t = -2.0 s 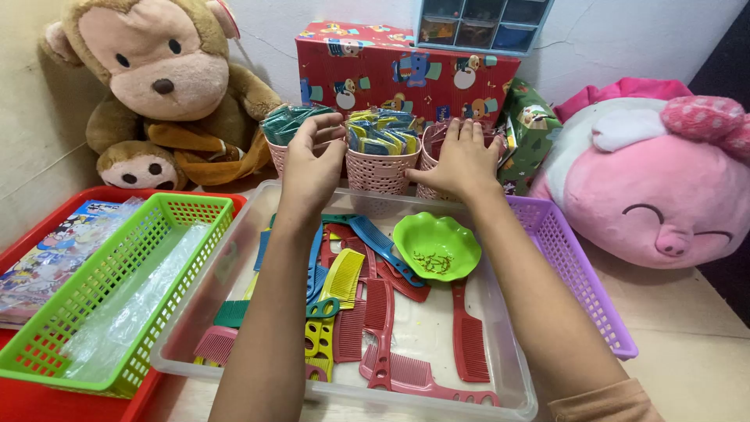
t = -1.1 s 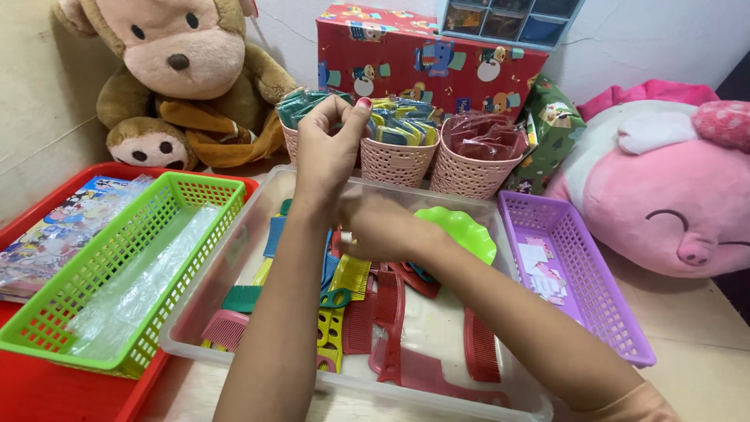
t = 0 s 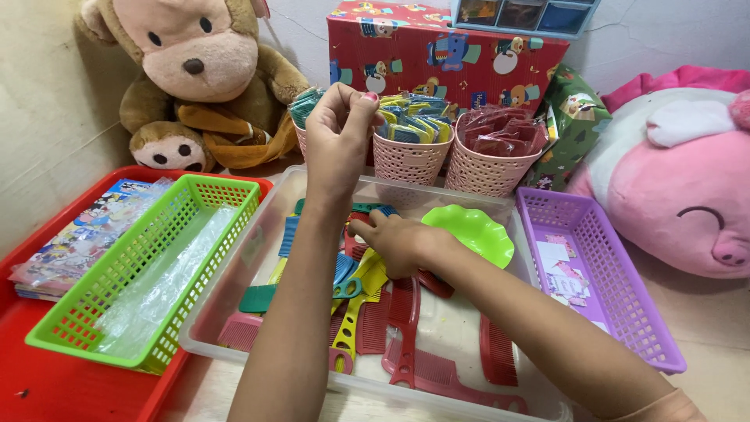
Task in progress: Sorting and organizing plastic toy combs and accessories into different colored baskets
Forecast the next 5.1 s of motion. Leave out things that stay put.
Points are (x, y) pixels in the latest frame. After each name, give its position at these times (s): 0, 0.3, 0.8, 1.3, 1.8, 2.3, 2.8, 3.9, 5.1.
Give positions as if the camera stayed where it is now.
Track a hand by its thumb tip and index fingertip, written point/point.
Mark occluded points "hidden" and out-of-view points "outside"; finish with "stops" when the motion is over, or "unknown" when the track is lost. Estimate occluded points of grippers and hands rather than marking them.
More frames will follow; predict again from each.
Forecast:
yellow plastic comb: (368, 279) (370, 278) (431, 308) (489, 272) (483, 284) (484, 300) (484, 303) (463, 314) (460, 310)
left hand: (376, 101)/(372, 118) (370, 69)/(361, 92) (405, 84)/(393, 79) (496, 211)/(503, 162) (470, 276)/(451, 189) (475, 290)/(475, 222) (464, 301)/(480, 225) (455, 305)/(455, 264) (445, 302)/(460, 254)
right hand: (397, 274)/(359, 235) (398, 268)/(384, 261) (455, 357)/(447, 342) (475, 318)/(463, 276) (463, 331)/(447, 294) (458, 344)/(445, 334) (460, 350)/(439, 327) (456, 365)/(461, 365) (453, 365)/(454, 363)

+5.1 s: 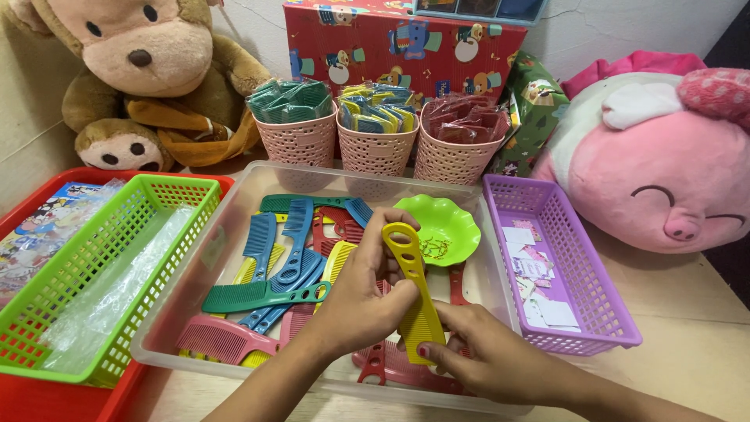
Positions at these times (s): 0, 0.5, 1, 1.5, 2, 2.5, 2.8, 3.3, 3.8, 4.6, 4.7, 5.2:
yellow plastic comb: (414, 292) (413, 296) (409, 300) (407, 303) (407, 302) (405, 305) (402, 306) (429, 279) (436, 280) (425, 290) (425, 288) (424, 281)
left hand: (404, 286)/(417, 237) (409, 291)/(434, 304) (406, 292)/(429, 305) (409, 294)/(427, 305) (411, 288)/(428, 300) (408, 293)/(426, 301) (408, 294)/(421, 303) (419, 273)/(436, 253) (436, 274)/(430, 205) (431, 275)/(421, 226) (433, 274)/(408, 233) (422, 257)/(413, 227)
right hand: (417, 348)/(418, 346) (416, 349)/(417, 352) (417, 353)/(417, 356) (415, 356)/(418, 355) (419, 351)/(419, 352) (418, 355)/(419, 352) (414, 355)/(417, 354) (419, 330)/(404, 276) (419, 329)/(402, 272) (422, 336)/(412, 322) (422, 332)/(414, 319) (428, 322)/(410, 281)

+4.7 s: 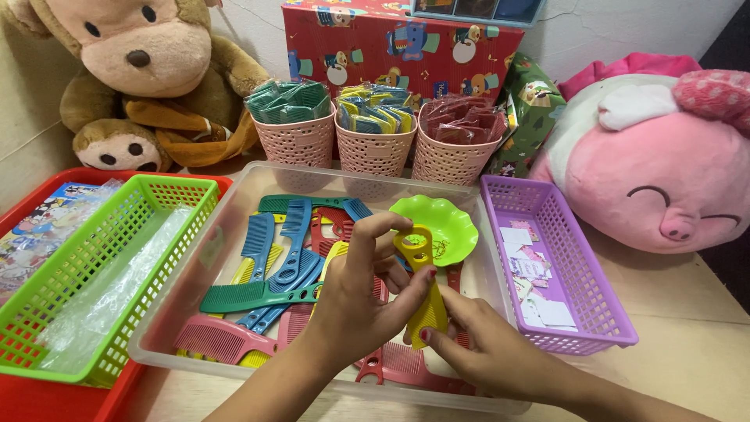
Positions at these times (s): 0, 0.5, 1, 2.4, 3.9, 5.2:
yellow plastic comb: (423, 287) (422, 281) (399, 258) (407, 260) (454, 298) (425, 312)
left hand: (430, 273)/(406, 232) (420, 256)/(411, 226) (353, 225)/(335, 216) (375, 229)/(344, 216) (419, 328)/(391, 317) (422, 376)/(410, 351)
right hand: (420, 331)/(412, 319) (425, 321)/(408, 281) (437, 296)/(421, 281) (448, 295)/(432, 271) (435, 317)/(413, 274) (430, 352)/(399, 345)

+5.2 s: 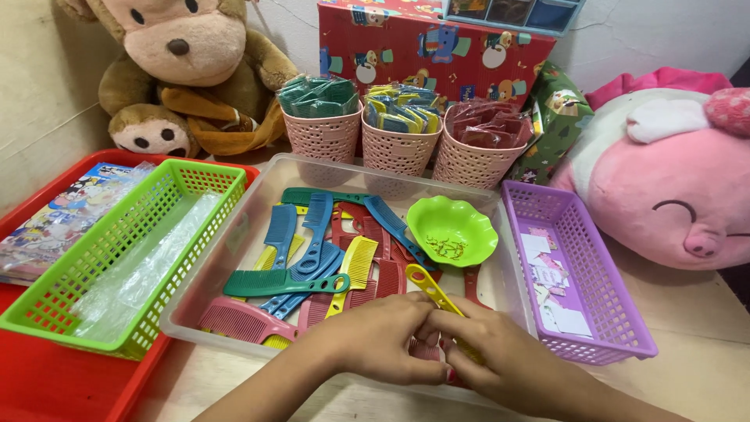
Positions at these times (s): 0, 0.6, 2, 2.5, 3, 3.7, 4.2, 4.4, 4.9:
yellow plastic comb: (446, 309) (408, 280) (286, 255) (284, 257) (282, 260) (337, 172) (443, 222) (491, 216) (490, 238)
clear plastic sleeve: hidden hidden (216, 175) (220, 180) (183, 160) (317, 109) (403, 236) (435, 252) (426, 276)
left hand: (442, 371)/(429, 346) (241, 178)/(211, 179) (205, 199)/(207, 189) (188, 203)/(196, 192) (159, 202)/(166, 189) (271, 155)/(276, 145) (390, 209)/(390, 202) (440, 240)/(439, 229) (442, 240)/(449, 220)
right hand: (450, 349)/(419, 340) (402, 324)/(385, 302) (284, 301)/(280, 281) (281, 303)/(275, 281) (278, 306)/(274, 282) (328, 150)/(301, 141) (410, 233)/(396, 232) (449, 243)/(448, 227) (465, 229)/(453, 229)

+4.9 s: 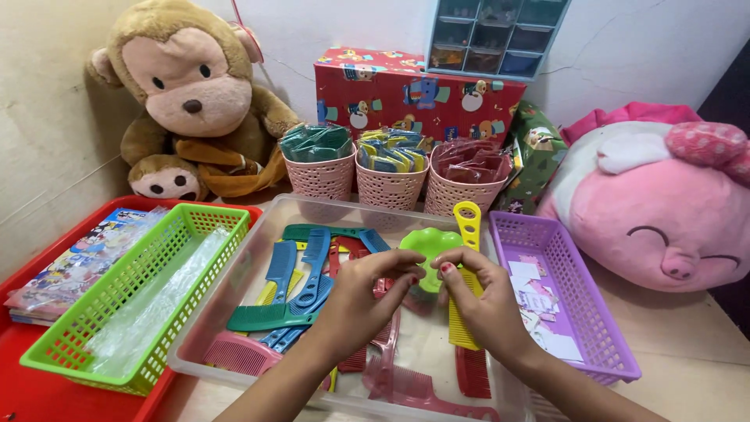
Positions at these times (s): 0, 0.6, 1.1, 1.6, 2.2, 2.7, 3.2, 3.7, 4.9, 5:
yellow plastic comb: (466, 275) (477, 265) (493, 242) (488, 247) (484, 251) (474, 250) (468, 248) (479, 251) (449, 262) (447, 263)
clear plastic sleeve: (407, 314) (394, 317) (395, 297) (397, 298) (397, 298) (395, 295) (394, 294) (392, 287) (406, 290) (404, 291)
left hand: (418, 280)/(424, 261) (400, 274)/(405, 273) (407, 300)/(407, 258) (408, 299)/(409, 265) (405, 303)/(409, 268) (409, 300)/(406, 241) (409, 297)/(405, 240) (402, 277)/(388, 230) (409, 285)/(415, 246) (413, 288)/(411, 246)
right hand: (442, 267)/(433, 268) (484, 259)/(473, 227) (499, 248)/(516, 217) (498, 249)/(511, 215) (495, 253)/(504, 220) (486, 253)/(487, 229) (477, 249)/(481, 225) (493, 254)/(495, 227) (452, 269)/(458, 245) (452, 266)/(453, 251)

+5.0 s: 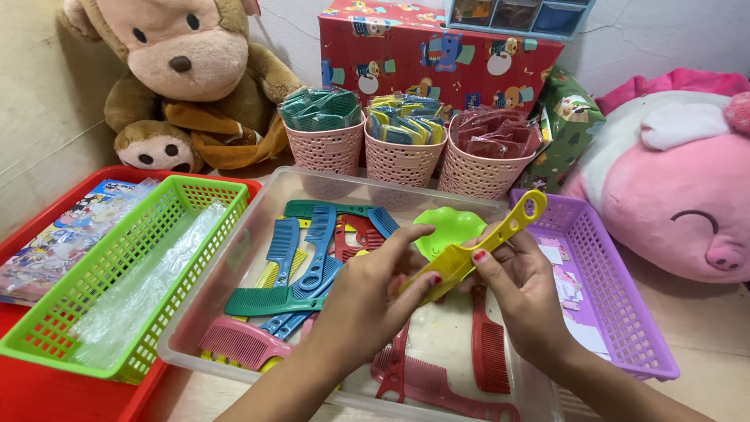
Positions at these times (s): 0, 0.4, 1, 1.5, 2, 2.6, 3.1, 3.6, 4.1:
yellow plastic comb: (473, 251) (482, 247) (469, 256) (463, 272) (466, 297) (466, 300) (469, 302) (470, 301) (419, 234)
clear plastic sleeve: (424, 282) (425, 256) (421, 260) (427, 269) (431, 291) (428, 297) (431, 298) (431, 298) (388, 249)
small pink paper card: hidden hidden hidden hidden hidden hidden (566, 267) (560, 253) (543, 223)
left hand: (434, 280)/(434, 232) (432, 282)/(426, 234) (429, 282)/(426, 235) (429, 295)/(430, 252) (438, 322)/(438, 274) (437, 327)/(439, 281) (440, 325)/(441, 281) (438, 329)/(438, 281) (400, 267)/(389, 231)
right hand: (477, 254)/(478, 237) (480, 249)/(473, 243) (512, 240)/(498, 247) (527, 247)/(516, 239) (542, 300)/(520, 235) (540, 290)/(534, 267) (562, 257)/(569, 251) (571, 254)/(548, 256) (538, 233)/(551, 213)

